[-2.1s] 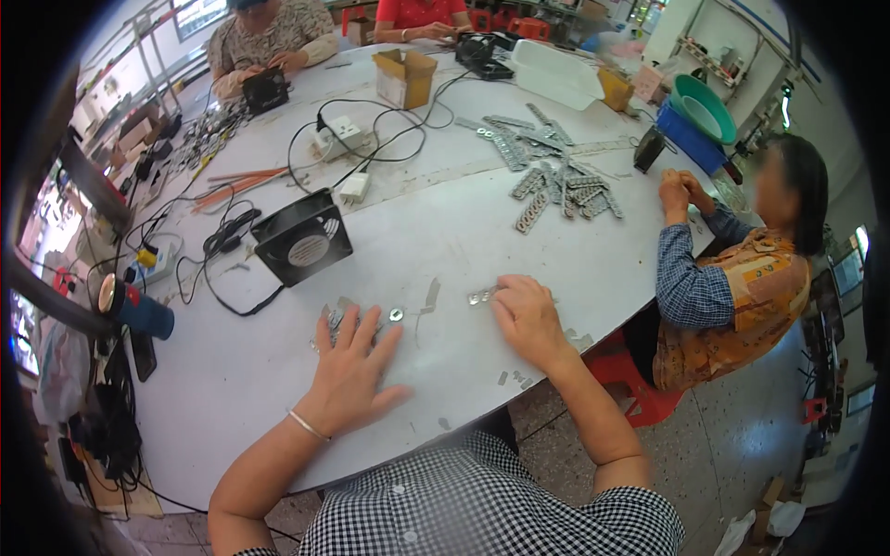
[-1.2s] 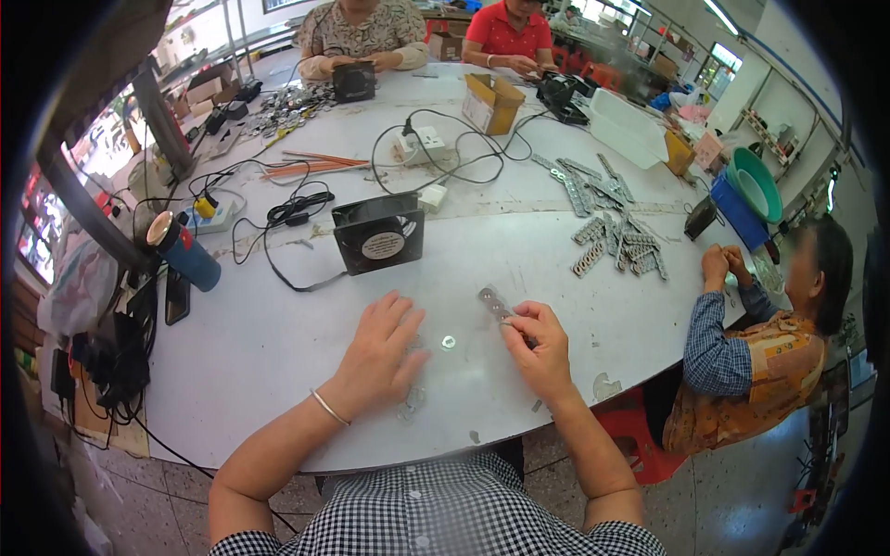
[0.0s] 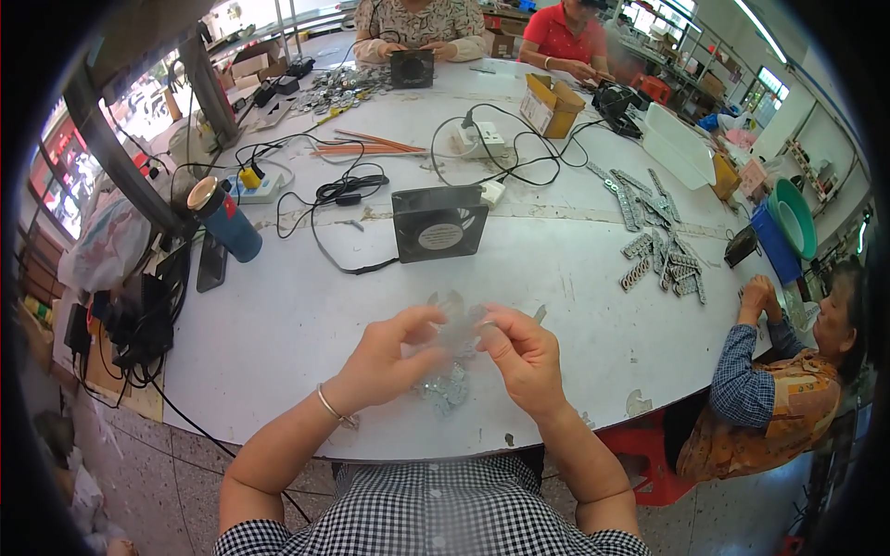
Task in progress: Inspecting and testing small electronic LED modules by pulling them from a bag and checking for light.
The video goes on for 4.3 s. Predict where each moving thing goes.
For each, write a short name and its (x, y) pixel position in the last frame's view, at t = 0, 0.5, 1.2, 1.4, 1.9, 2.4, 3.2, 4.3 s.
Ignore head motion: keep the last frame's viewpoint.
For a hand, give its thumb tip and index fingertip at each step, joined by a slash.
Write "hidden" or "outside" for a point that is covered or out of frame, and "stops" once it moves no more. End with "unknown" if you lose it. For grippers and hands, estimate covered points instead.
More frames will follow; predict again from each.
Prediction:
silver coin cell battery: (485, 325) (489, 313) (471, 324) (471, 322) (464, 321) (464, 320) (463, 301) (460, 302)
left hand: (437, 341)/(438, 322) (448, 341)/(462, 321) (446, 350)/(454, 335) (448, 346)/(453, 334) (447, 339)/(450, 334) (448, 345)/(444, 347) (438, 320)/(447, 289) (429, 318)/(441, 302)
right hand: (486, 334)/(476, 320) (497, 318)/(487, 311) (480, 329)/(472, 325) (476, 331)/(471, 331) (474, 326)/(471, 329) (467, 328)/(456, 332) (466, 309)/(458, 312) (464, 311)/(455, 309)

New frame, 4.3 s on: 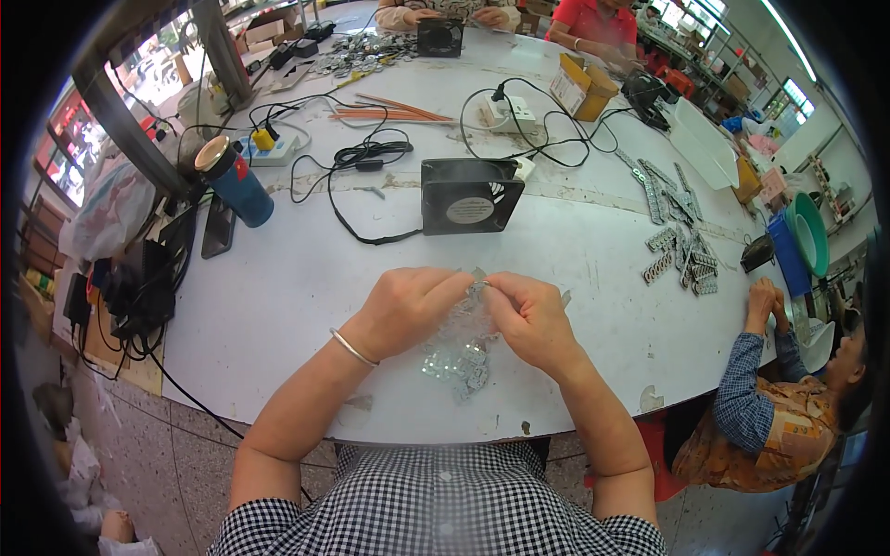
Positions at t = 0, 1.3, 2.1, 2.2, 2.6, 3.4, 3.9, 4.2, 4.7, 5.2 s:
silver LED module strip: (473, 299) (492, 313) (479, 324) (478, 325) (478, 317) (477, 301) (475, 303) (473, 302) (476, 291) (489, 307)
silver coin cell battery: (484, 282) (511, 311) (487, 311) (486, 311) (489, 303) (497, 286) (488, 286) (485, 286) (489, 273) (497, 294)
left hand: (451, 296)/(465, 281) (488, 328)/(515, 259) (484, 347)/(519, 255) (485, 347)/(518, 255) (481, 347)/(521, 260) (461, 309)/(464, 298) (455, 304)/(469, 280) (452, 300)/(464, 282) (456, 285)/(459, 268) (476, 300)/(477, 282)
right hand: (489, 292)/(478, 289) (519, 315)/(511, 310) (492, 324)/(483, 318) (491, 323)/(480, 318) (481, 324)/(473, 321) (498, 295)/(488, 299) (486, 296)/(479, 297) (486, 293)/(476, 291) (488, 280)/(480, 283) (500, 301)/(493, 299)

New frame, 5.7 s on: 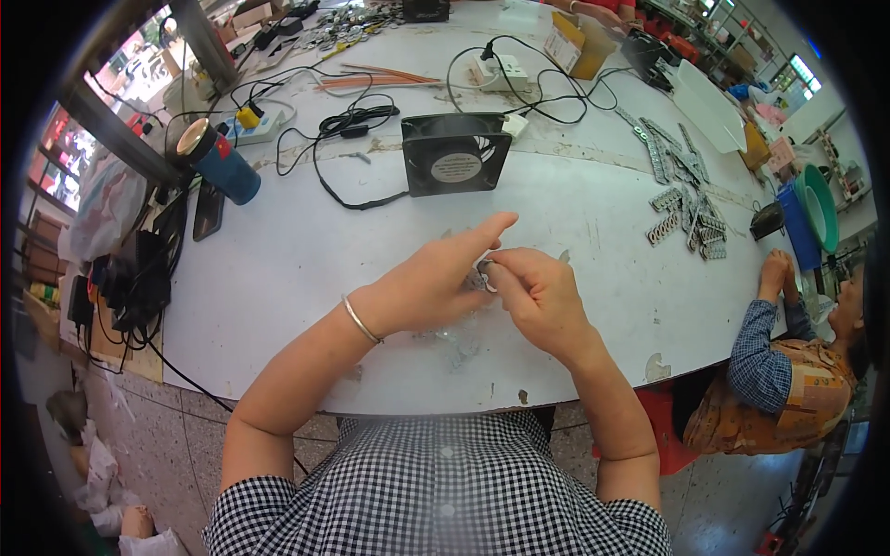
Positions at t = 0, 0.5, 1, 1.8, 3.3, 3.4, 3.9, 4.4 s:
silver LED module strip: (484, 275) (468, 288) (471, 279) (465, 263) (480, 262) (480, 262) (494, 277) (463, 280)
silver coin cell battery: (488, 261) (475, 276) (478, 270) (475, 247) (492, 235) (492, 236) (511, 257) (473, 276)
left hand: (482, 298)/(509, 212) (474, 309)/(511, 218) (456, 303)/(431, 295) (446, 276)/(454, 247) (466, 269)/(463, 247) (465, 267)/(464, 250) (476, 290)/(478, 260) (473, 302)/(497, 211)
right hand: (499, 271)/(491, 265) (484, 286)/(485, 295) (483, 277)/(481, 281) (478, 256)/(481, 260) (491, 240)/(481, 251) (491, 241)/(481, 252) (513, 261)/(508, 259) (477, 287)/(469, 284)

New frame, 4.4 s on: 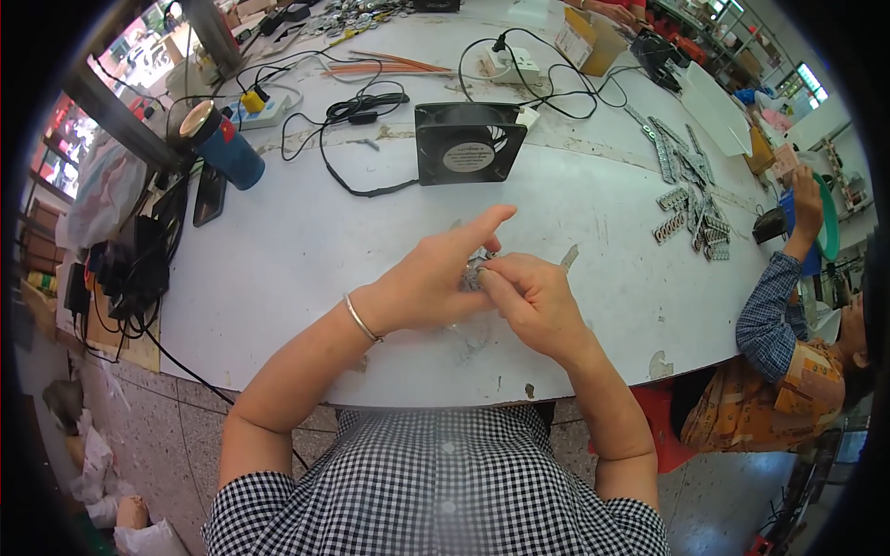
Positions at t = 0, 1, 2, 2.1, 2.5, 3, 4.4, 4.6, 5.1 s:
silver LED module strip: (474, 272) (487, 256) (484, 251) (484, 251) (502, 268) (487, 269) (479, 264) (476, 271) (480, 259)
silver coin cell battery: (484, 268) (505, 239) (493, 233) (495, 231) (507, 255) (499, 260) (489, 263) (488, 275) (498, 247)
left hand: (483, 295)/(512, 204) (458, 259)/(474, 244) (463, 251)/(465, 236) (464, 256)/(467, 239) (485, 269)/(489, 250) (466, 280)/(509, 221) (461, 283)/(472, 269) (467, 295)/(463, 300) (461, 285)/(469, 288)
right hand: (487, 280)/(480, 277) (505, 246)/(493, 249) (495, 240)/(485, 241) (496, 237)/(484, 240) (512, 259)/(501, 259) (503, 270)/(497, 268) (493, 269)/(483, 265) (490, 286)/(481, 292) (495, 255)/(487, 262)

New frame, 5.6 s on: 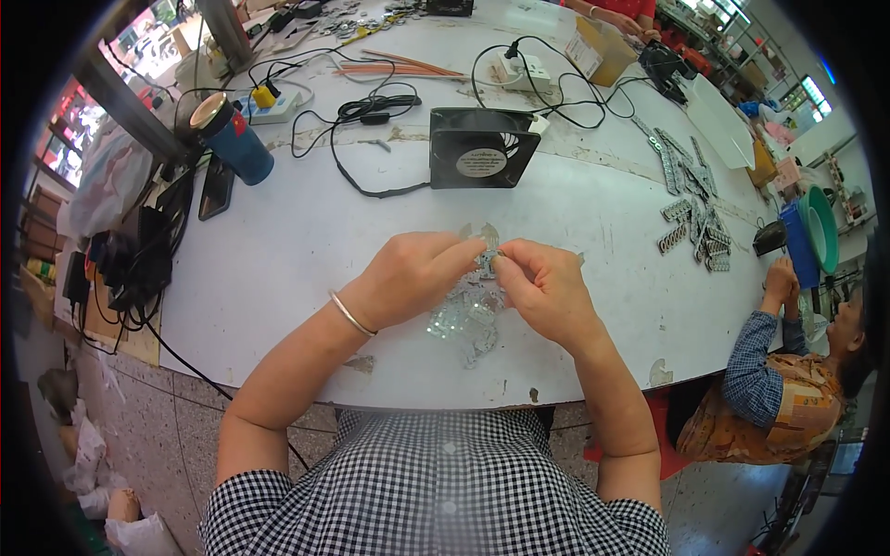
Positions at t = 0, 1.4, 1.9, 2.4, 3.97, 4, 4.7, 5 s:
silver LED module strip: (487, 263) (493, 260) (502, 272) (506, 269) (486, 260) (486, 260) (484, 256) (475, 224)
silver coin cell battery: (498, 253) (503, 246) (508, 270) (514, 261) (497, 253) (497, 253) (496, 245) (487, 213)
left hand: (462, 269)/(478, 245) (481, 272)/(480, 249) (489, 278)/(492, 267) (469, 271)/(496, 248) (465, 269)/(480, 244) (466, 269)/(480, 244) (462, 261)/(473, 241) (456, 230)/(461, 214)
right hand: (498, 263)/(492, 264) (505, 253)/(492, 256) (512, 277)/(503, 275) (524, 262)/(514, 258) (498, 261)/(490, 263) (498, 261)/(490, 262) (499, 254)/(491, 252) (487, 220)/(485, 217)

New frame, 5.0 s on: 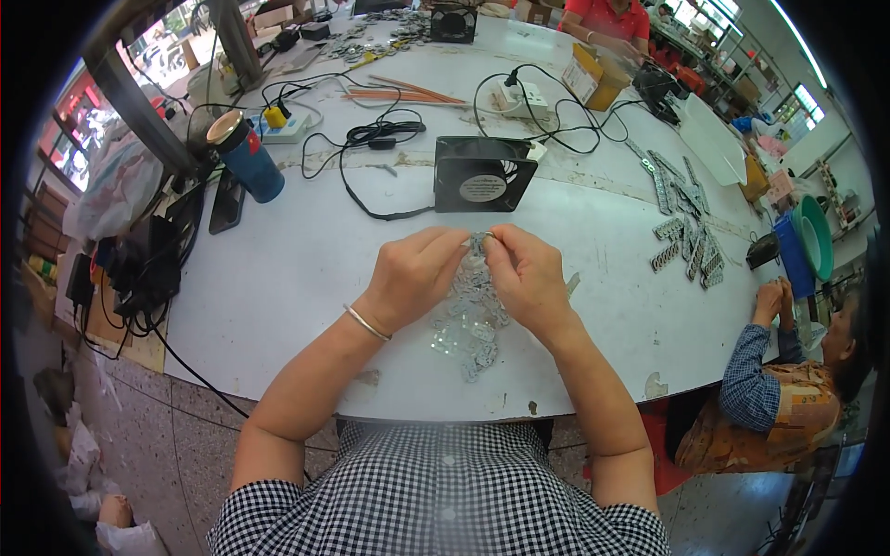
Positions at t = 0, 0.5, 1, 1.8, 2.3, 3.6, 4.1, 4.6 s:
silver LED module strip: (665, 256) (665, 256) (665, 256) (665, 256) (665, 256) (573, 282) (581, 370) (579, 362)
silver coin cell battery: (488, 236) (472, 226) (475, 231) (540, 271) (634, 282) hidden hidden (603, 323)
pile of small LED modules: (467, 334) (467, 334) (467, 334) (467, 334) (493, 294) (477, 324) (462, 305) (462, 305)
left hand: (459, 251)/(464, 237) (451, 246)/(454, 226) (456, 257)/(460, 237) (470, 298)/(468, 294) (495, 365)/(504, 301) (503, 339)/(509, 283) (537, 367)/(558, 322) (563, 370)/(580, 330)
right hand: (488, 242)/(485, 240) (474, 230)/(466, 230) (477, 235)/(470, 239) (543, 277)/(541, 269) (639, 286)/(642, 282) (582, 314)/(585, 308) (589, 393)/(593, 389) (603, 327)/(609, 320)

